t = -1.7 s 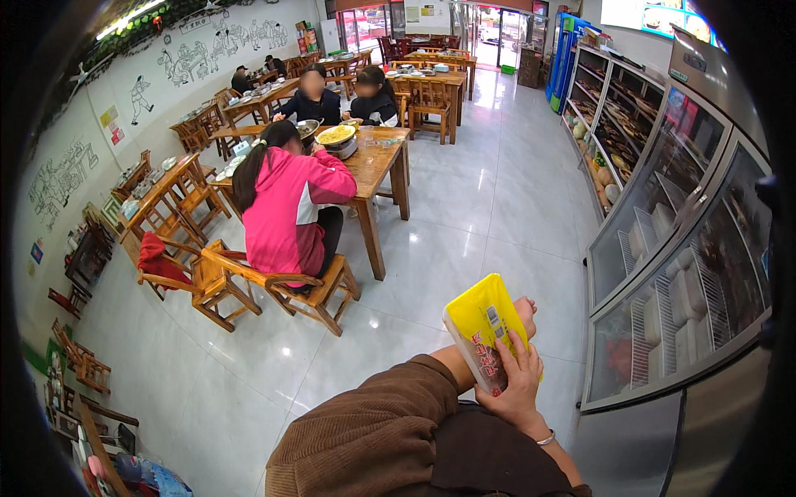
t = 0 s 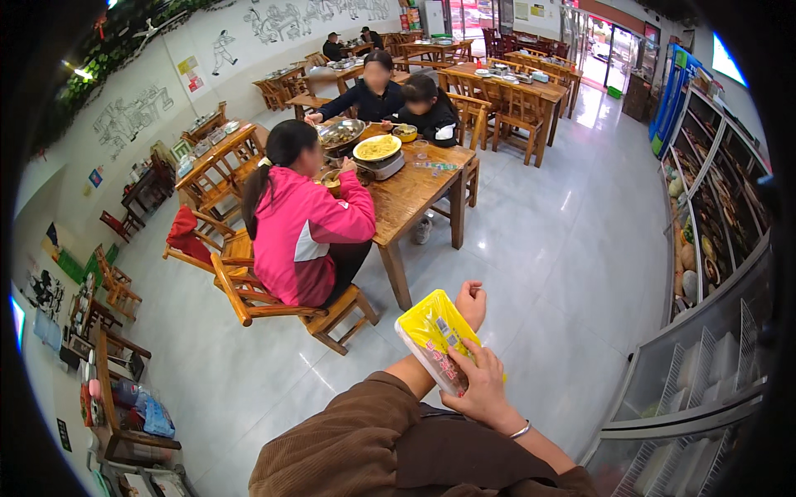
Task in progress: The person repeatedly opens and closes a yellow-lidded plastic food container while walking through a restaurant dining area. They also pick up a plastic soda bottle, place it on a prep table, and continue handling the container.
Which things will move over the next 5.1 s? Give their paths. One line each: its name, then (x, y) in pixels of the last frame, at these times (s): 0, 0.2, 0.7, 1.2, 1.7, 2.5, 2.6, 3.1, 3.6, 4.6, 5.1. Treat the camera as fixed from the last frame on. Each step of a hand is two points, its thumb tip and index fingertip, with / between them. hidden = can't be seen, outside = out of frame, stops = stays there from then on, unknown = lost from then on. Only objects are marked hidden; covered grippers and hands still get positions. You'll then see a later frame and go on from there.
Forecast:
yellow-lidded plastic food container: (443, 342) (427, 320) (425, 317) (450, 354) (383, 317) (394, 434) (396, 471) outside outside hidden outside
empty Pepsi bottle with blue label: hidden outside outside (582, 442) (519, 336) outside outside outside hidden hidden hidden
left hand: (479, 288)/(477, 283) (466, 283)/(465, 283) (499, 313)/(499, 312) (587, 382)/(589, 400) (495, 312)/(521, 328) (507, 480)/(507, 494) outside outside outside unknown
right hand: (445, 391)/(451, 348) (422, 375)/(435, 330) (395, 353)/(426, 321) (406, 391)/(441, 368) (355, 358)/(377, 325) (349, 450)/(386, 452) (345, 479)/(388, 488) outside outside unknown

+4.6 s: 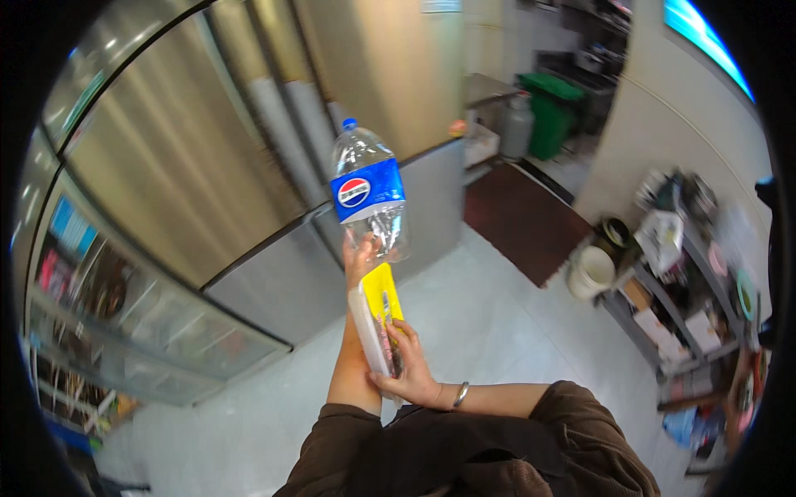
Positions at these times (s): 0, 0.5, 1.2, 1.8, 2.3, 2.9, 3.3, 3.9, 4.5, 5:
yellow-lidded plastic food container: (377, 323) (474, 334) (613, 330) (627, 323) (652, 296) (666, 289) (675, 294) (675, 302) (674, 297) (676, 295)
empty Pepsi bottle with blue label: (368, 193) (528, 268) (639, 235) (634, 286) (653, 300) (657, 292) stops
left hand: (361, 241)/(351, 228) (499, 278)/(505, 290) (626, 269)/(645, 269) (631, 294)/(634, 299) (650, 295)/(651, 303) (658, 288)/(657, 296) (664, 287)/(663, 294) (655, 291)/(654, 298) stops
right hand: (369, 378)/(385, 324) (437, 374)/(479, 340) (591, 376)/(619, 341) (613, 356)/(631, 328) (641, 319)/(653, 302) (664, 310)/(667, 295) (676, 316)/(678, 298) (682, 317)/(674, 302) (682, 321)/(675, 299) (679, 323)/(680, 299)

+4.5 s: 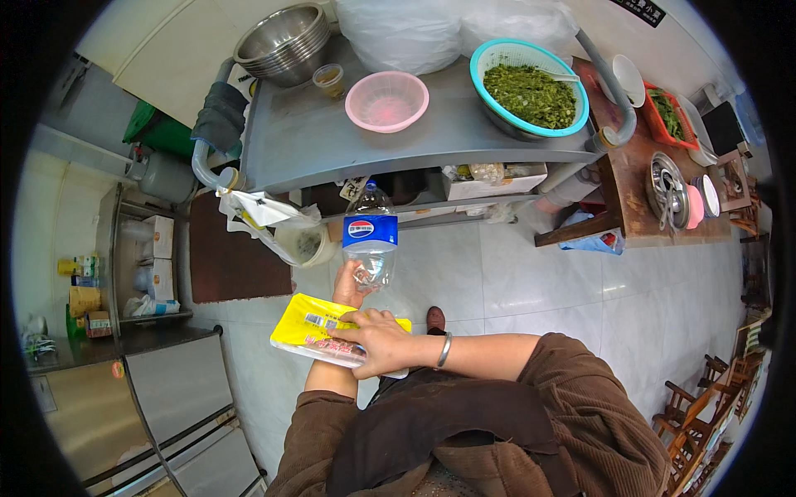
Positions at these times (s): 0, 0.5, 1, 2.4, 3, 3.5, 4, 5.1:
yellow-lidded plastic food container: (328, 333) (330, 325) (423, 299) (302, 142) stops
empty Pepsi bottle with blue label: (369, 236) (363, 232) (355, 280) (371, 317) (428, 315) (426, 305) (443, 285) (327, 349)
clear plastic bag with green print: (500, 214) (500, 214) (500, 214) (500, 214) (500, 214) (507, 217) (471, 285) (368, 301)
left hand: (356, 261)/(360, 261) (349, 258)/(359, 257) (341, 315)/(351, 303) (350, 370)/(367, 343) (396, 342)/(408, 328) (396, 324)/(407, 316) (395, 322)/(418, 300) (290, 414)/(293, 365)
right hand: (360, 371)/(333, 332) (360, 373)/(338, 329) (426, 316)/(419, 293) (389, 195)/(374, 195) (502, 225)/(506, 222) (509, 227)/(505, 228) (455, 301)/(451, 300) (397, 236)/(389, 241)

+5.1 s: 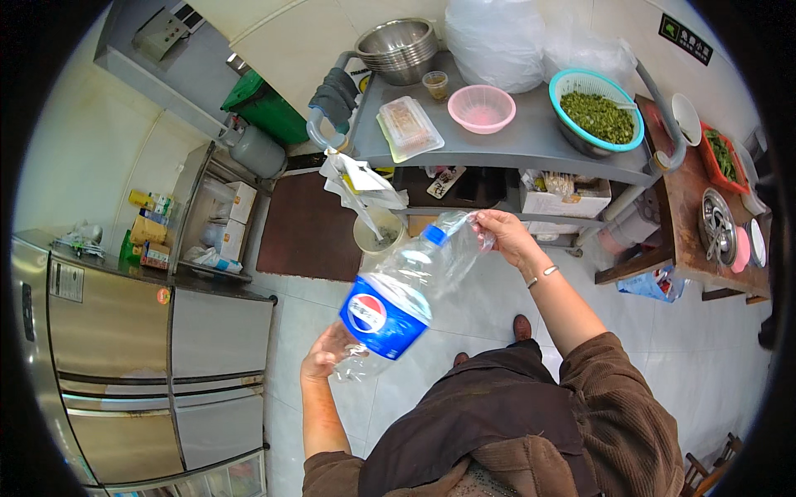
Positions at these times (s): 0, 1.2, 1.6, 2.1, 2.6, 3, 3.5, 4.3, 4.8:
empty Pepsi bottle with blue label: (391, 306) (444, 270) (475, 297) (465, 304) (512, 290) (508, 295) (510, 299) (464, 336) (511, 298)
clear plastic bag with green print: (445, 255) (440, 263) (477, 287) (475, 278) (472, 297) (471, 308) (481, 323) (457, 339) (470, 318)
left hand: (334, 356)/(352, 316) (405, 312)/(414, 293) (439, 330)/(432, 291) (453, 275)/(436, 259) (391, 312)/(389, 307) (406, 323)/(402, 317) (421, 344)/(426, 320) (449, 348)/(436, 328) (455, 324)/(454, 316)
right hand: (478, 215)/(469, 219) (454, 321)/(452, 305) (535, 245)/(524, 240) (527, 248)/(517, 249) (558, 255)/(551, 254) (549, 252)/(541, 250) (552, 265)/(547, 266) (473, 335)/(474, 334) (444, 328)/(448, 305)

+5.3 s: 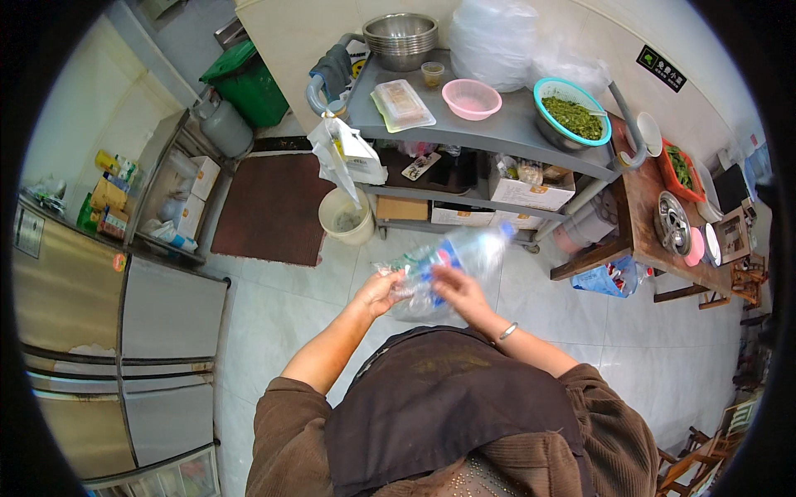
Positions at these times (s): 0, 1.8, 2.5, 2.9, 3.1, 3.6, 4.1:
empty Pepsi bottle with blue label: (453, 265) (439, 240) hidden hidden hidden hidden hidden
clear plastic bag with green print: (434, 273) (444, 248) hidden hidden hidden hidden hidden
left hand: (404, 271)/(405, 273) (450, 261)/(437, 256) (451, 230)/(448, 220) (400, 314)/(396, 311) (398, 315)/(395, 311) (372, 297)/(368, 292) (309, 321)/(309, 318)
right hand: (437, 289)/(434, 269) (436, 301)/(449, 259) (485, 169)/(486, 170) (479, 164)/(479, 166) (479, 164)/(481, 167) (430, 143)/(414, 162) (424, 121)/(417, 122)

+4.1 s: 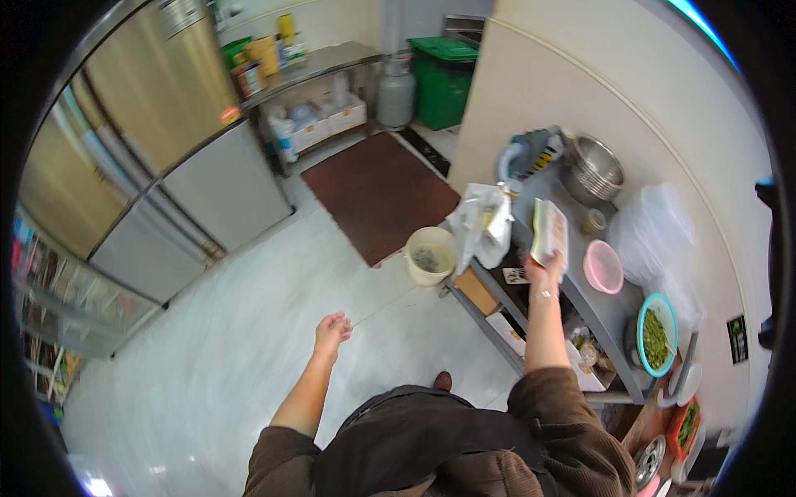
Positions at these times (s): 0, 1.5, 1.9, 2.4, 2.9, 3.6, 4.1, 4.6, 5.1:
yellow-lidded plastic food container: (550, 235) (241, 438) (219, 471) outside outside (225, 490) outside outside (171, 496)
left hand: (341, 319)/(342, 315) (188, 398)/(190, 389) (173, 437)/(172, 433) (187, 450)/(185, 448) (185, 463)/(184, 463) (161, 478)/(160, 482) (149, 466)/(149, 471) (155, 431)/(154, 431) (149, 433)/(146, 429)
right hand: (555, 248)/(548, 242) (238, 428)/(227, 414) (220, 469)/(198, 449) outside/(211, 482) (277, 485)/(230, 490) (261, 484)/(210, 469) (264, 486)/(214, 480) outside outside/(155, 479)

